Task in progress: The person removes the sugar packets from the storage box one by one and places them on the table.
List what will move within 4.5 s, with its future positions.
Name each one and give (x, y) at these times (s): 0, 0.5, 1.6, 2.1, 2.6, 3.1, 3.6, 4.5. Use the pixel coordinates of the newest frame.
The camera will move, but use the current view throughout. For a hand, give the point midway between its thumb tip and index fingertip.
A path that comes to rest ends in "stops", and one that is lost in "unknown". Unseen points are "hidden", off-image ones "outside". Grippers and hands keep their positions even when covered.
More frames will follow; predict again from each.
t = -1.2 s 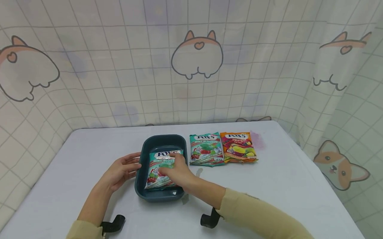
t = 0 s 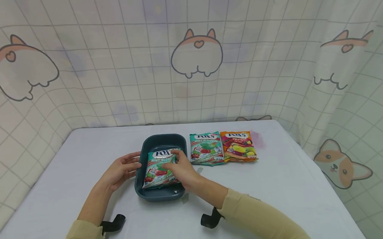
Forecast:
teal Fox's mint candy packet: (162, 168) (161, 166) (161, 166) (160, 166) (159, 165) (162, 162) (171, 157) (192, 146)
right hand: (168, 156) (168, 155) (162, 156) (161, 158) (160, 160) (164, 155) (175, 149) (196, 140)

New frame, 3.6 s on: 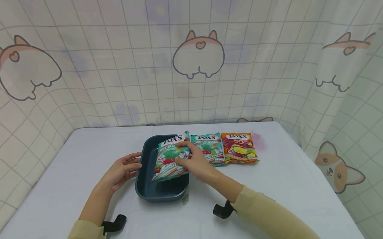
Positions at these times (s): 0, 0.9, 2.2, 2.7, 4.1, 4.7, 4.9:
teal Fox's mint candy packet: (172, 157) (193, 147) (230, 141) (243, 140) (274, 145) (272, 148) (271, 148)
right hand: (176, 150) (197, 141) (233, 135) (245, 134) (277, 140) (271, 142) (270, 141)

